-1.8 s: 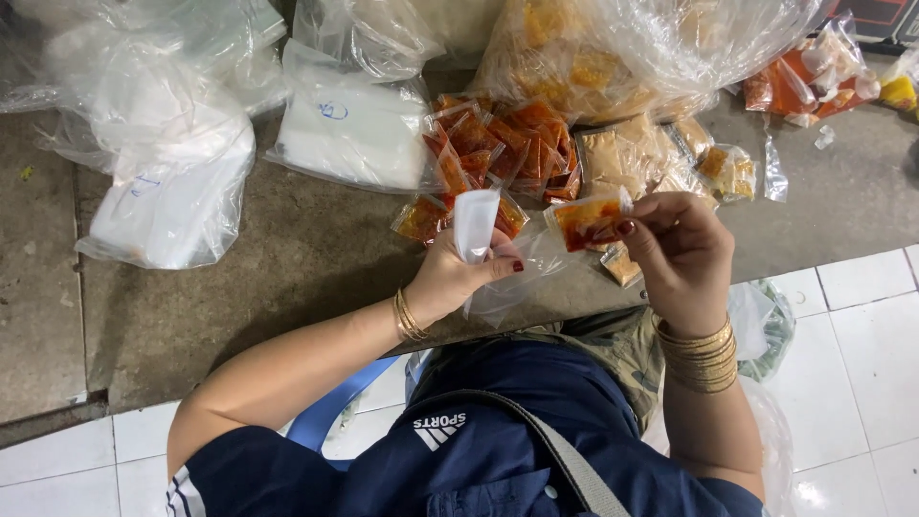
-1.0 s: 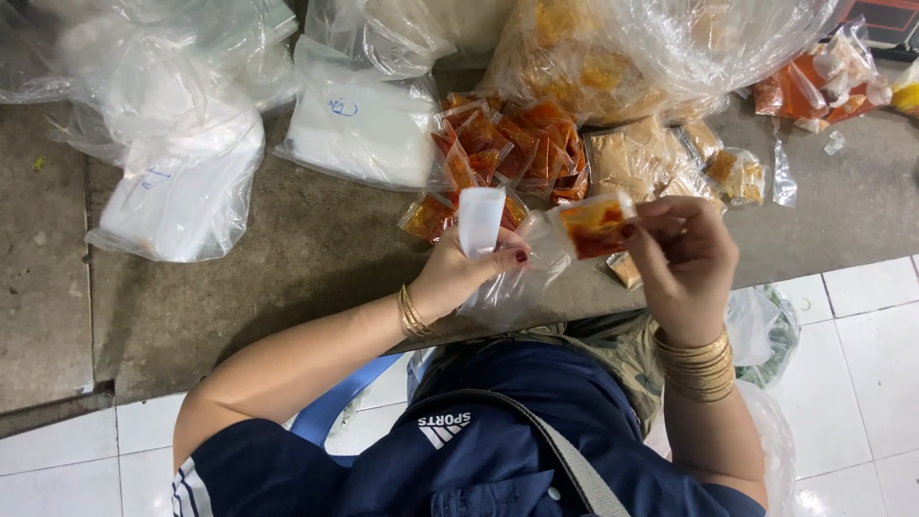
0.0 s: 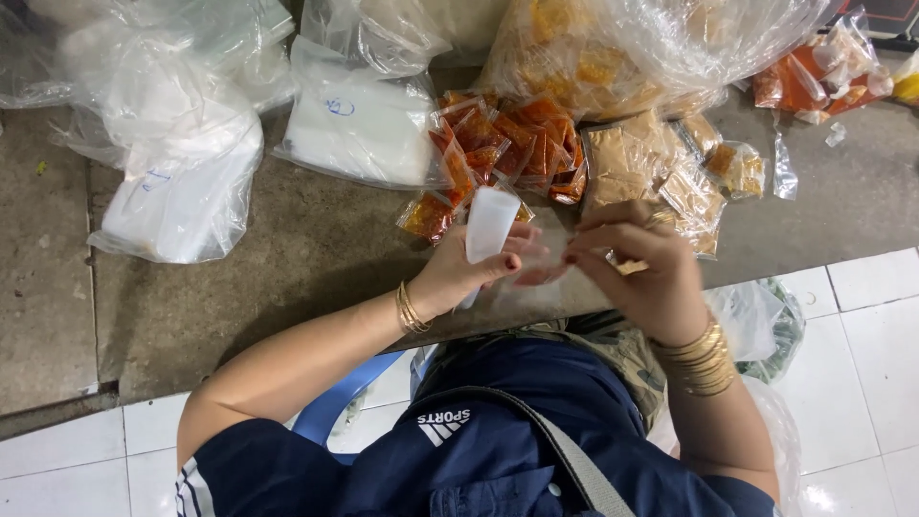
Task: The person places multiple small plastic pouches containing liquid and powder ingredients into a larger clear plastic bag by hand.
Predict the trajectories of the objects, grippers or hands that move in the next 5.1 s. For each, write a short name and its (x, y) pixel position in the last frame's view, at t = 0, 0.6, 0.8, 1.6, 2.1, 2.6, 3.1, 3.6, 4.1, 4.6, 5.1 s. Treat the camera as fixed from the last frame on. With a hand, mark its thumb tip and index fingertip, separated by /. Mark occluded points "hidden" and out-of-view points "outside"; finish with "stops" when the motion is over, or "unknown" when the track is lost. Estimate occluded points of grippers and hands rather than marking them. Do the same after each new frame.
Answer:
small clear plastic bag: (534, 276) (546, 210) (550, 208) (554, 220) (564, 234) (556, 252) (568, 237) (567, 233) (560, 238) (566, 260) (565, 245)
red sauce pouch: (540, 270) (529, 240) (529, 241) (535, 245) (543, 260) (537, 276) hidden hidden hidden hidden hidden
tan powder pouch: hidden hidden (606, 228) (645, 183) (591, 228) (545, 263) (547, 260) (544, 257) (543, 257) (543, 272) (541, 260)
yellow oil pouch: hidden hidden hidden hidden hidden hidden (747, 165) (684, 186) (663, 187) (595, 246) (582, 232)
left hand: (525, 262)/(533, 240) (520, 251)/(505, 257) (522, 253)/(511, 254) (523, 255)/(517, 243) (527, 265)/(524, 246) (526, 269)/(523, 269) (538, 251)/(527, 254) (534, 270)/(538, 241) (540, 266)/(537, 251) (530, 277)/(529, 259) (527, 268)/(526, 256)
right hand: (569, 250)/(570, 246) (604, 226)/(619, 188) (607, 225)/(619, 200) (685, 188)/(695, 161) (628, 208)/(616, 195) (593, 235)/(586, 207) (733, 167)/(774, 152) (715, 173)/(710, 158) (679, 168)/(699, 150) (610, 215)/(608, 208) (592, 248)/(604, 216)

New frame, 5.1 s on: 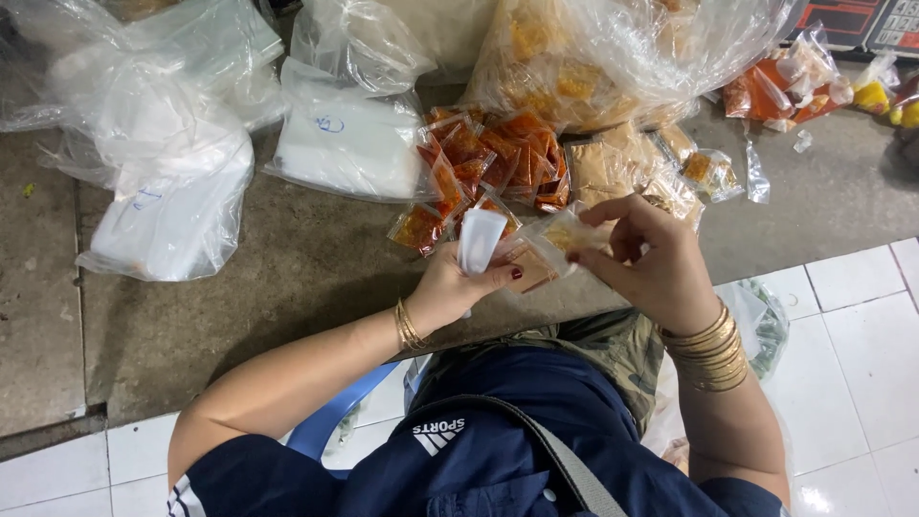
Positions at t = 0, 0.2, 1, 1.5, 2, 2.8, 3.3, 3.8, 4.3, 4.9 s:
folded stack of small plastic bags: (478, 244) (481, 244) (479, 243) (478, 242) (470, 240) (503, 232) (483, 237) (507, 256) (489, 243) (475, 239)
small clear plastic bag: (553, 250) (548, 250) (548, 255) (548, 245) (761, 312) hidden hidden hidden hidden hidden
tan powder pouch: (530, 266) (530, 268) (537, 268) (532, 257) (741, 314) hidden hidden hidden hidden hidden
small clear plastic bag: hidden hidden hidden hidden hidden hidden (521, 270) (540, 304) (529, 281) (525, 261)
red sauce pouch: hidden hidden hidden hidden hidden hidden (499, 209) (499, 209) (499, 209) (538, 216)
left hand: (517, 274)/(515, 263) (517, 276)/(513, 266) (519, 272)/(503, 279) (515, 270)/(512, 269) (483, 233)/(509, 238) (520, 254)/(525, 258) (499, 226)/(518, 240) (535, 296)/(532, 258) (526, 271)/(514, 267) (523, 248)/(516, 248)
right hand: (579, 252)/(589, 221) (588, 228)/(596, 220) (565, 247)/(573, 217) (583, 238)/(579, 254) (792, 321)/(816, 329) (801, 338)/(802, 335) (554, 232)/(561, 233) (531, 268)/(558, 272) (540, 238)/(540, 228) (528, 230)/(521, 210)

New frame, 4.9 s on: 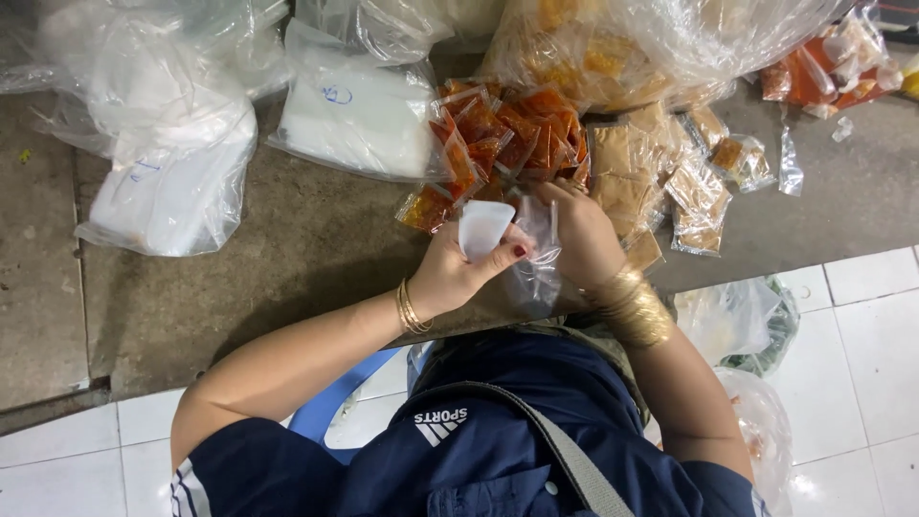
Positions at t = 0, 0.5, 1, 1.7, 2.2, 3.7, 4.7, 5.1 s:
small clear plastic bag: (534, 258) (541, 268) (539, 289) (561, 261) (569, 245) (570, 224) (566, 239) (560, 211)
red sauce pouch: (549, 209) (593, 221) (545, 239) (577, 233) (545, 254) (541, 238) (538, 262) hidden
tan powder pouch: hidden hidden hidden hidden hidden (609, 203) (543, 249) (537, 228)
left hand: (533, 245)/(525, 243) (533, 266)/(525, 250) (528, 258)/(528, 240) (528, 249)/(536, 227) (522, 269)/(526, 249) (537, 258)/(519, 262) (519, 251)/(511, 249) (518, 239)/(498, 254)
right hand: (538, 221)/(532, 200) (628, 217)/(628, 207) (563, 251)/(560, 243) (582, 252)/(585, 249) (605, 238)/(591, 235) (636, 212)/(629, 216) (672, 200)/(684, 238) (741, 160)/(743, 133)

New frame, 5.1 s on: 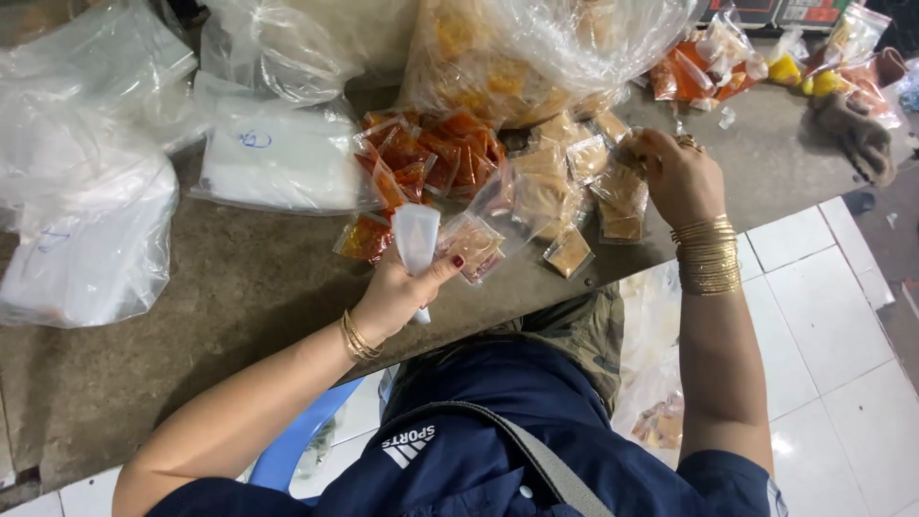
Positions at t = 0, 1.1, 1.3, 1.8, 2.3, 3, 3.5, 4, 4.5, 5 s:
folded stack of small plastic bags: (416, 244) (429, 253) (428, 252) (428, 253) (423, 251) (468, 248) (464, 256) (439, 244) (452, 261) (435, 242)
small clear plastic bag: (491, 227) (498, 242) (501, 243) (498, 248) (587, 240) hidden hidden hidden hidden hidden
tan powder pouch: (472, 246) (480, 257) (480, 258) (474, 267) hidden hidden hidden hidden hidden hidden
yellow oil pouch: (635, 149) (561, 194) (531, 229) (491, 250) (565, 245) hidden hidden hidden hidden hidden
small clear plastic bag: hidden hidden hidden hidden hidden hidden (492, 268) (489, 304) (475, 311) (479, 288)
left hand: (457, 258)/(440, 275) (466, 270)/(445, 291) (467, 268)/(449, 288) (468, 273)/(454, 285) (442, 252)/(464, 234) (485, 252)/(483, 250) (494, 280)/(494, 275) (460, 260)/(466, 263) (482, 302)/(479, 284) (476, 276)/(467, 265)
right hand: (648, 157)/(645, 134) (575, 196)/(569, 193) (562, 214)/(560, 198) (555, 225)/(540, 229) (615, 259)/(633, 254) (779, 433)/(806, 447) (553, 267)/(561, 228) (501, 261)/(515, 271) (488, 270)/(492, 255) (513, 204)/(499, 185)

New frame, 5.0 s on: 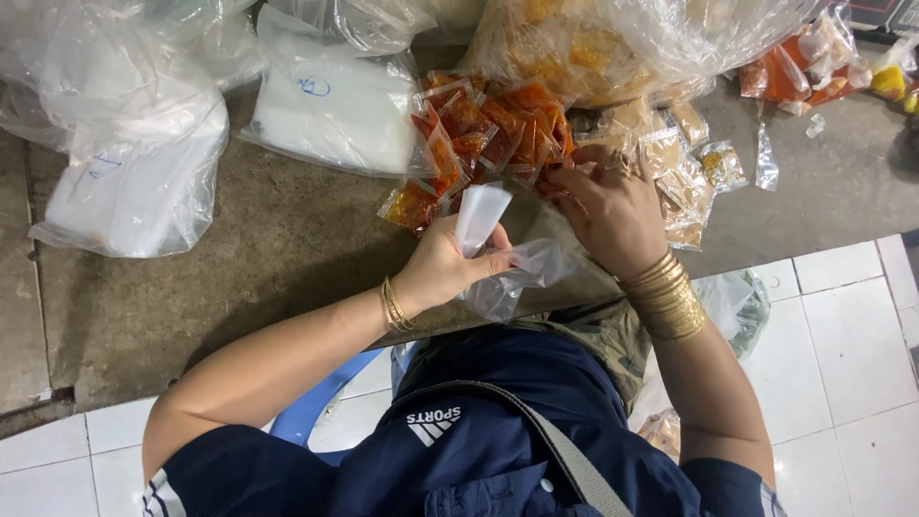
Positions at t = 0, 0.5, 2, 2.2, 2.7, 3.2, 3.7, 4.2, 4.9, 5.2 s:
folded stack of small plastic bags: (478, 223) (467, 223) (471, 231) (474, 233) (471, 230) (463, 220) (481, 231) (486, 237) stops
small clear plastic bag: (517, 276) (515, 278) (506, 272) (509, 277) (498, 309) (516, 262) (555, 229) (562, 239) (552, 241) (554, 246)
red sauce pouch: (557, 178) (521, 222) (574, 229) (552, 238) (530, 265) (496, 284) (517, 256) (517, 262) (515, 263) (522, 267)
tan powder pouch: hidden hidden hidden hidden hidden hidden (622, 247) (671, 191) (549, 241) (533, 255)
left hand: (516, 264)/(507, 251) (511, 249)/(504, 239) (511, 255)/(501, 249) (516, 257)/(507, 251) (512, 260)/(514, 248) (508, 259)/(515, 219) (526, 269)/(535, 252) (531, 276)/(534, 258) (530, 289)/(530, 267) (518, 284)/(520, 261)
right hand: (564, 194)/(552, 172) (529, 241)/(533, 239) (591, 228)/(606, 223) (572, 238)/(581, 229) (547, 259)/(549, 238) (553, 253)/(541, 247) (648, 247)/(663, 234) (665, 203)/(687, 191) (577, 249)/(574, 235) (550, 255)/(545, 261)

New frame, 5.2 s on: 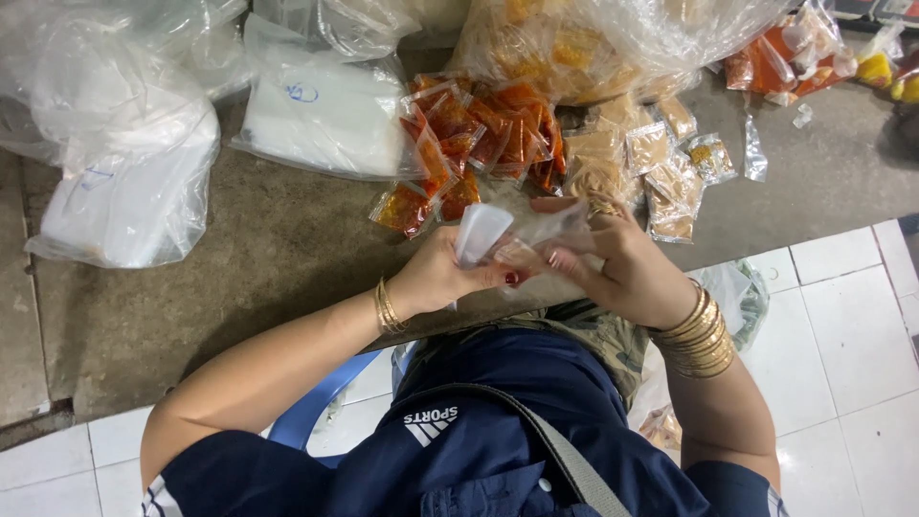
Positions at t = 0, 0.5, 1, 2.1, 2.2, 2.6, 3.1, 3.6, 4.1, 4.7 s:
folded stack of small plastic bags: (480, 236) (466, 227) (472, 233) (473, 235) (470, 232) (459, 236) (485, 233) (498, 225) (496, 238) (473, 219)
small clear plastic bag: (543, 241) (540, 222) (546, 229) (540, 265) (535, 256) (599, 248) hidden hidden hidden hidden
tan powder pouch: (523, 251) (512, 234) (518, 242) hidden hidden hidden hidden hidden hidden hidden
yellow oil pouch: (708, 158) (708, 158) (725, 157) (533, 264) (528, 256) (578, 255) hidden hidden hidden hidden
small clear plastic bag: hidden hidden hidden hidden hidden hidden hidden (525, 210) (504, 289) (495, 278)
left hand: (509, 281)/(510, 258) (506, 262)/(516, 241) (506, 264)/(507, 252) (514, 275)/(516, 247) (509, 272)/(513, 242) (481, 238)/(503, 229) (503, 256)/(503, 255) (518, 244)/(522, 223) (527, 267)/(521, 252) (509, 238)/(510, 239)
right hand: (538, 250)/(534, 256) (718, 158)/(708, 130) (751, 155)/(730, 144) (565, 236)/(555, 229) (577, 236)/(555, 229) (641, 259)/(646, 254) (767, 435)/(759, 435) (782, 420)/(781, 420) (534, 251)/(546, 209) (535, 215)/(546, 229)

